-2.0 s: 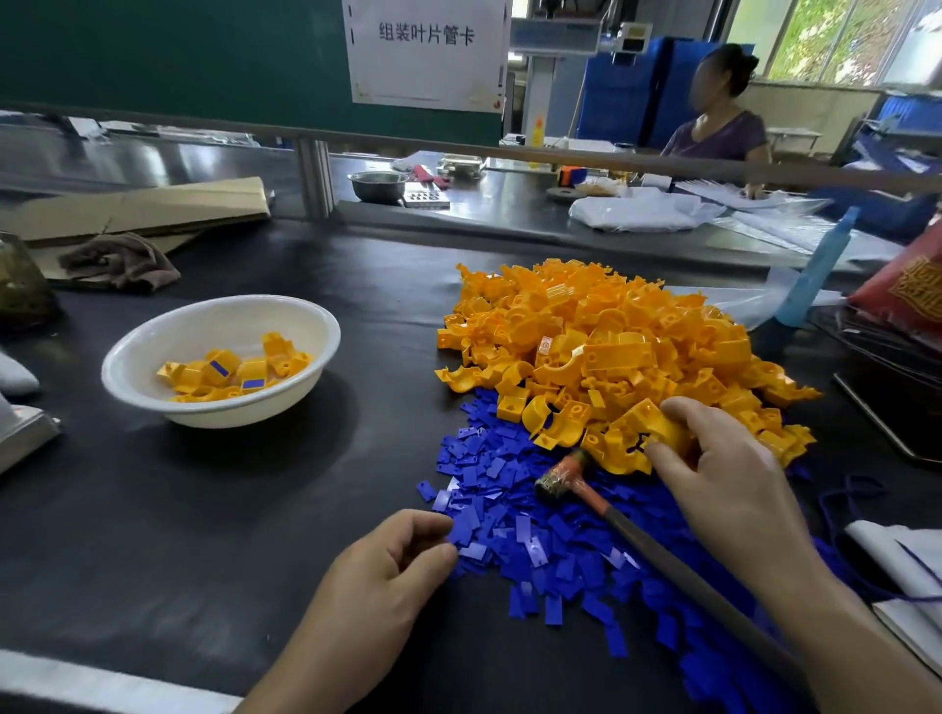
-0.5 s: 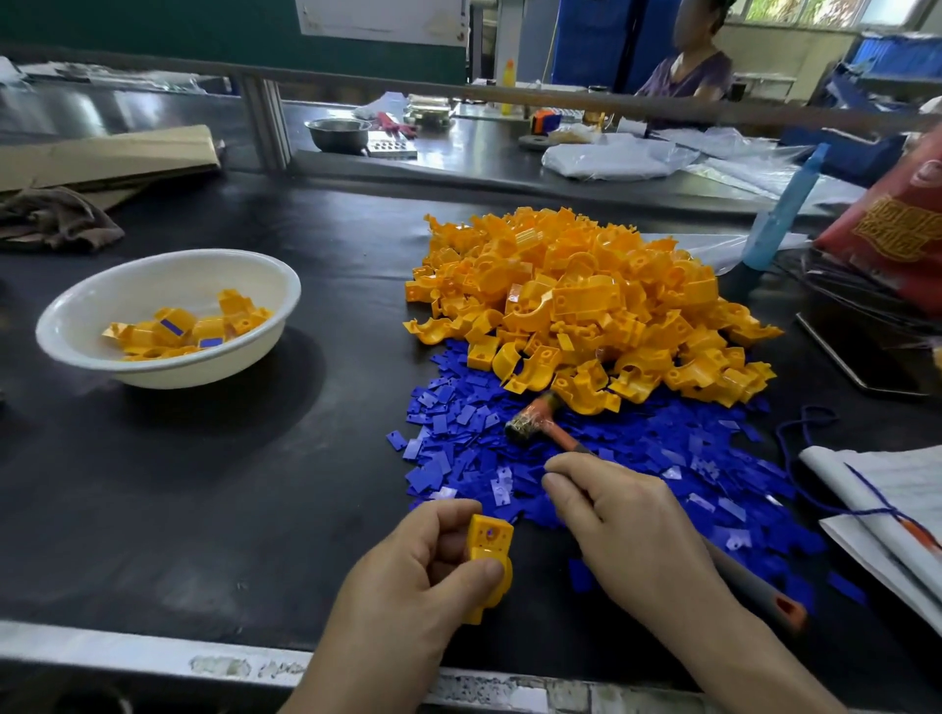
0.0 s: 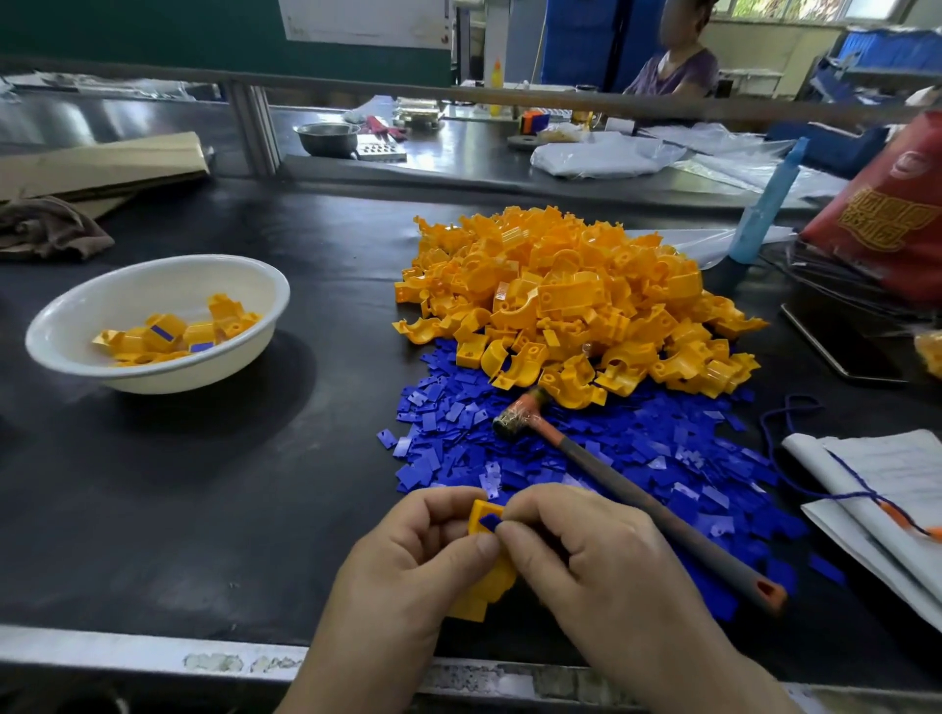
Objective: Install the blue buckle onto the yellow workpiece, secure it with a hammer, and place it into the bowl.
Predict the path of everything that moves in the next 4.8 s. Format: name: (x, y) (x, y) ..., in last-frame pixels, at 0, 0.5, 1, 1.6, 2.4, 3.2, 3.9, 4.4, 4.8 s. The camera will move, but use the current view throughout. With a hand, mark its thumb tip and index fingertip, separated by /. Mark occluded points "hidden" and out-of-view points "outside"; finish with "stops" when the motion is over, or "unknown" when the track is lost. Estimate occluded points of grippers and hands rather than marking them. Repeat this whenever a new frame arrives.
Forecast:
hammer with gray and orange handle: (626, 492) (626, 492) (626, 492) (622, 491) (449, 503) (395, 488) (594, 467) (616, 473) (616, 473)
yellow plastic clamp piece: (483, 562) (494, 576) (483, 584) (338, 512) (345, 486) (346, 486) (322, 429) (157, 332) (157, 332)
small blue buckle: (492, 521) (497, 533) (487, 536) (351, 497) (368, 471) (367, 471) (337, 415) hidden hidden
left hand: (497, 551)/(492, 497) (495, 546)/(498, 516) (477, 539)/(492, 519) (338, 474)/(356, 478) (365, 493)/(342, 459) (364, 493)/(340, 462) (332, 430)/(321, 430) (298, 370)/(311, 378) (390, 477)/(372, 432)
right hand: (495, 529)/(498, 536) (502, 522)/(488, 514) (496, 534)/(484, 518) (629, 520)/(630, 475) (479, 545)/(468, 481) (472, 532)/(450, 453) (657, 584)/(639, 497) (630, 464)/(632, 423) (568, 389)/(563, 364)

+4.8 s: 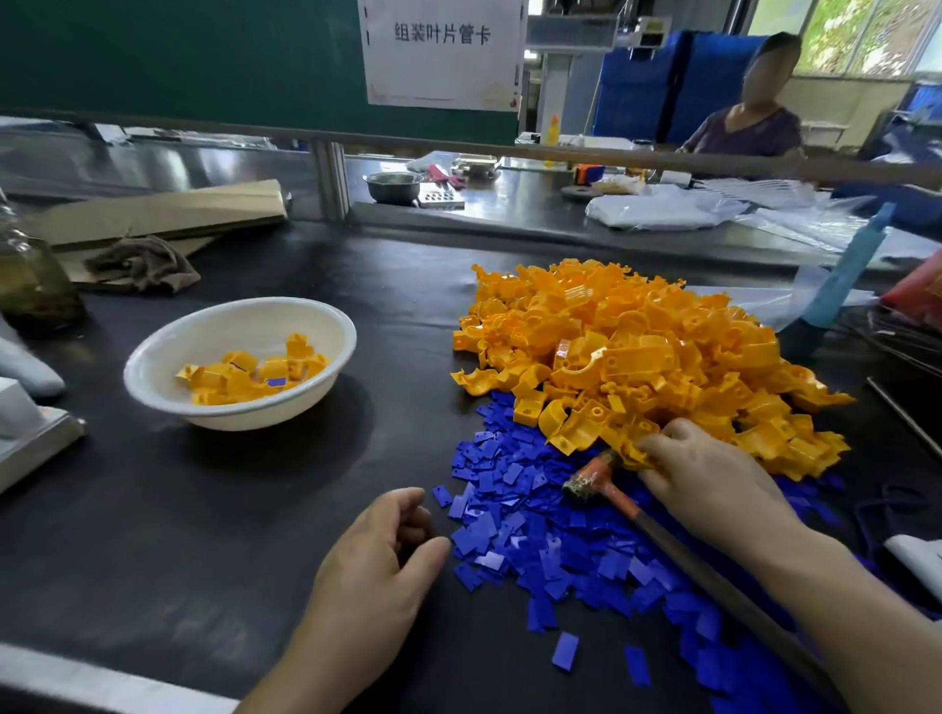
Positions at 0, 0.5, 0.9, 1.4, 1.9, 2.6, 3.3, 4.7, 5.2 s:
yellow plastic clamp piece: (655, 439) (673, 439) (689, 458) (672, 458) (561, 542) (440, 615) (477, 623) (546, 691) (444, 604)
small blue buckle: hidden hidden hidden hidden hidden hidden (581, 539) (549, 615) (459, 555)
left hand: (447, 543)/(432, 493) (446, 544)/(440, 512) (444, 547)/(436, 506) (443, 544)/(435, 498) (512, 560)/(513, 522) (434, 629)/(433, 561) (475, 619)/(477, 569) (539, 627)/(544, 596) (445, 546)/(452, 541)
right hand: (634, 461)/(627, 432) (704, 439)/(683, 429) (641, 500)/(648, 451) (704, 452)/(681, 445) (602, 549)/(560, 540) (524, 605)/(564, 516) (585, 531)/(575, 525) (561, 639)/(547, 611) (592, 628)/(587, 560)

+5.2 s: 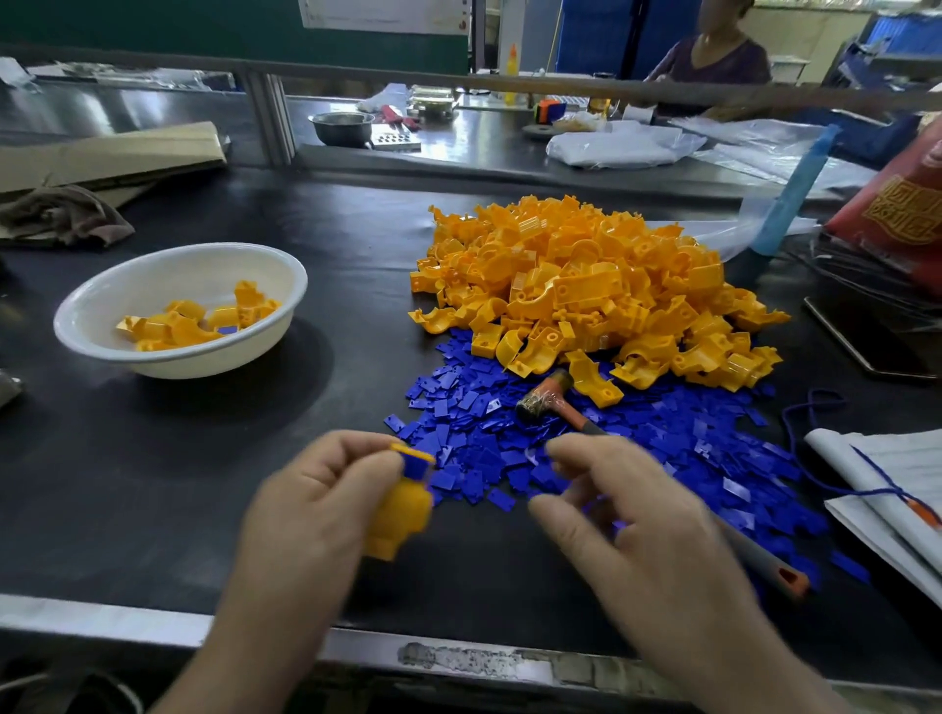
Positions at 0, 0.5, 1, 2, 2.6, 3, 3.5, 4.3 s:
hammer with gray and orange handle: (652, 478) (637, 473) (510, 457) (381, 515) (507, 480) (626, 460) (665, 479) (665, 479)
yellow plastic clamp piece: (397, 504) (338, 482) (351, 478) (352, 481) (349, 479) (238, 286) (219, 303) (219, 303)
small blue buckle: (414, 465) (360, 464) (371, 462) (370, 465) (368, 462) hidden hidden hidden
yellow plastic clamp piece: (592, 378) (592, 378) (592, 378) (592, 378) (592, 378) (592, 378) (592, 378) (552, 427)
left hand: (399, 458)/(405, 453) (367, 493)/(323, 445) (365, 501)/(341, 467) (365, 497)/(341, 463) (361, 501)/(340, 468) (219, 274)/(248, 286) (401, 459)/(396, 440) (412, 493)/(415, 442)
right hand: (533, 509)/(530, 454) (627, 488)/(627, 455) (546, 489)/(517, 448) (443, 519)/(425, 448) (566, 527)/(553, 466) (665, 561)/(653, 491) (639, 453)/(646, 405) (565, 445)/(540, 417)

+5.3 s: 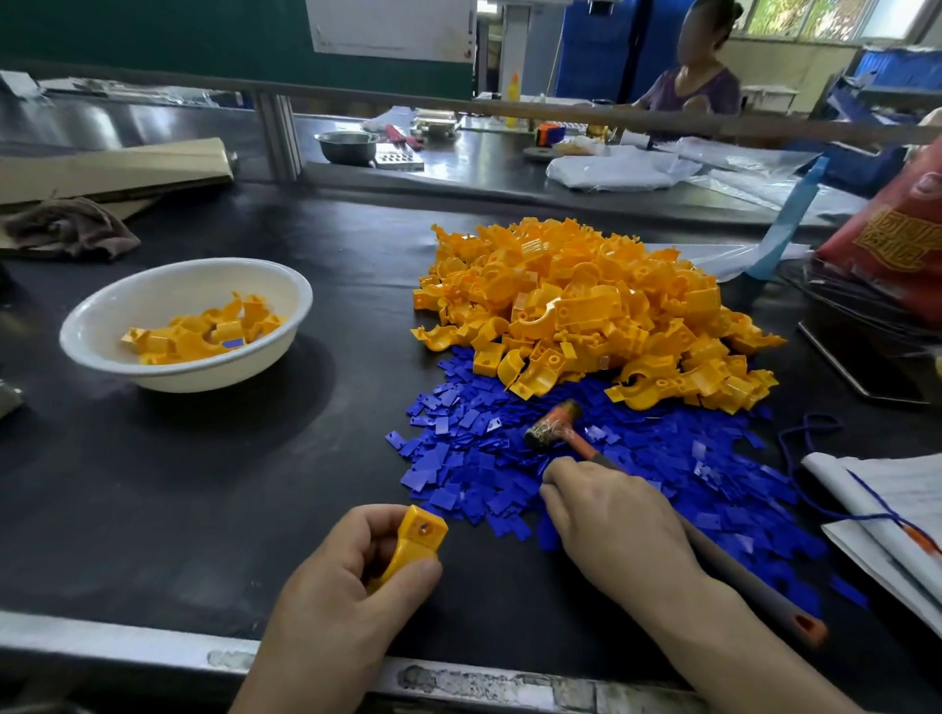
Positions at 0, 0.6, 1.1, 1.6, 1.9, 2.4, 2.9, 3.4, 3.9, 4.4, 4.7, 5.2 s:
hammer with gray and orange handle: (665, 514) (665, 514) (665, 514) (665, 514) (665, 514) (665, 514) (659, 510) (658, 485) (505, 536) (461, 548) (459, 513) (587, 486)
yellow plastic clamp piece: (412, 548) (470, 529) (518, 545) (537, 575) (531, 588) (528, 599) (368, 536) (366, 514) (378, 509) stops
small blue buckle: (546, 474) (573, 467) (542, 514) (536, 533) (534, 536) (531, 547) (383, 519) (389, 494) stops
left hand: (437, 569)/(419, 505) (496, 552)/(481, 498) (533, 554)/(524, 503) (536, 554)/(543, 504) (531, 555)/(544, 515) (532, 568)/(534, 535) (371, 499)/(393, 498) (381, 534)/(361, 485) (399, 524)/(375, 484) (399, 525)/(372, 491) (399, 523)/(374, 489) (394, 520)/(367, 489)
right hand: (537, 479)/(546, 487) (575, 467)/(565, 468) (547, 517)/(543, 500) (536, 531)/(551, 498) (555, 555)/(530, 511) (539, 565)/(527, 524) (640, 504)/(651, 457) (664, 505)/(671, 503) (521, 544)/(507, 487) (491, 568)/(474, 491) (490, 542)/(469, 460) (593, 531)/(573, 460)

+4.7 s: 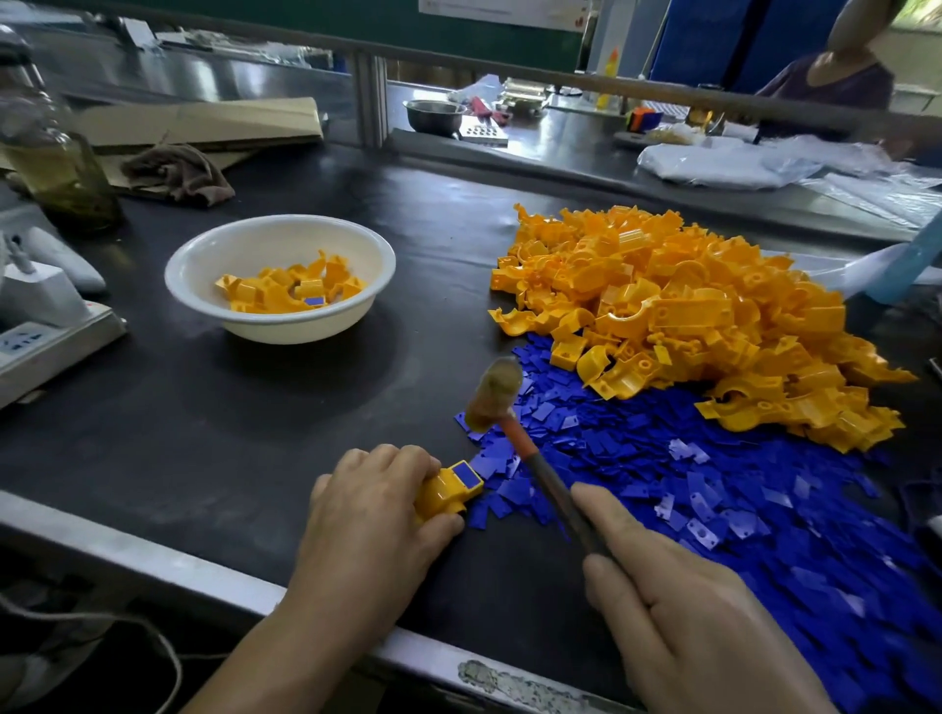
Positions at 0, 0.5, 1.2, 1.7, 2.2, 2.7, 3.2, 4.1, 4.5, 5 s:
hammer with gray and orange handle: (577, 526) (694, 513) (715, 518) (724, 529) stops
yellow plastic clamp piece: (446, 490) (438, 489) (313, 266) stops
yellow plastic clamp piece: (733, 412) (733, 412) (733, 412) (729, 393) (673, 446) (486, 525) (525, 534) (516, 539) (530, 543) (611, 616)
small blue buckle: hidden hidden hidden hidden hidden hidden (612, 480) (640, 522) (659, 545) (658, 594)
left hand: (466, 510)/(444, 470) (461, 505)/(436, 469) (419, 369)/(422, 364) (505, 499)/(488, 447) (500, 470)/(494, 448) (484, 501)/(494, 469) (541, 568)/(532, 489) (516, 554)/(525, 502) (527, 548)/(535, 496) (612, 621)/(621, 551)
right hand: (588, 557)/(577, 464) (686, 561)/(672, 479) (714, 532)/(720, 488) (700, 402)/(686, 400) (709, 470)/(717, 426) (587, 528)/(617, 437) (603, 479)/(605, 482) (646, 512)/(659, 538) (659, 546)/(655, 531) (668, 595)/(658, 569)

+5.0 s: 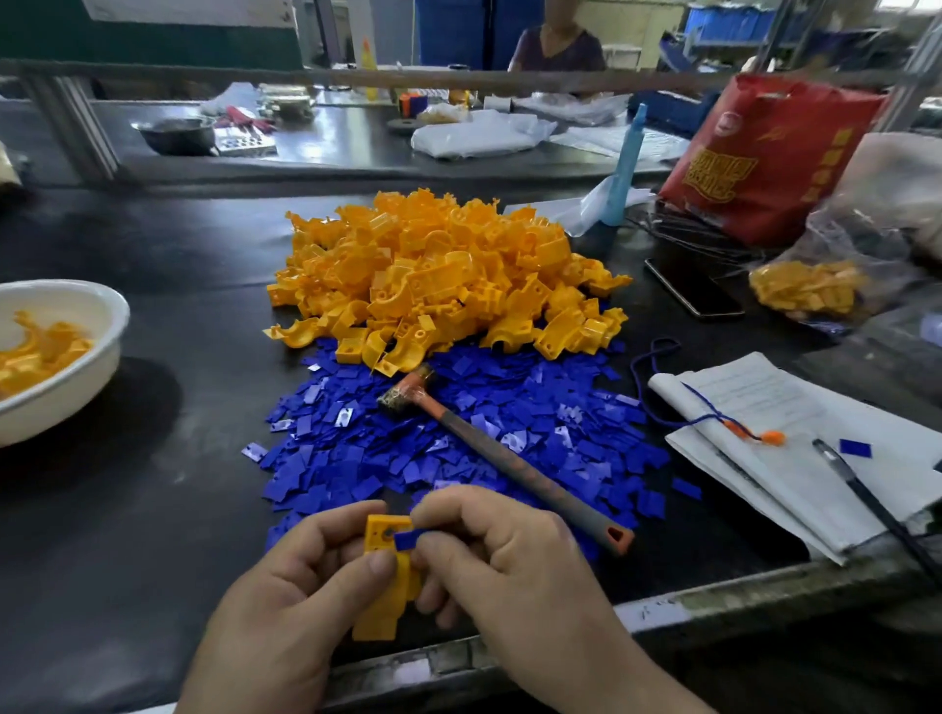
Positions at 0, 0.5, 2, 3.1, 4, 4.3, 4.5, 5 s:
hammer with gray and orange handle: (500, 458) (500, 458) (525, 444) (325, 535) (456, 459) (490, 452) (490, 452) (496, 457)
yellow plastic clamp piece: (386, 577) (404, 586) (240, 543) (144, 537) (125, 543) outside outside outside
small blue buckle: (408, 540) (400, 544) (269, 517) (239, 507) (234, 508) (105, 361) hidden hidden
left hand: (385, 582)/(395, 514) (396, 564)/(408, 520) (272, 560)/(202, 503) (243, 548)/(205, 524) (241, 544)/(202, 525) (73, 376)/(114, 414) outside/(32, 330) (283, 491)/(267, 453)
right hand: (420, 537)/(400, 519) (404, 546)/(398, 515) (539, 460)/(541, 446) (352, 591)/(289, 554) (491, 549)/(466, 479) (542, 553)/(522, 471) (530, 548)/(517, 473) (495, 339)/(514, 272)

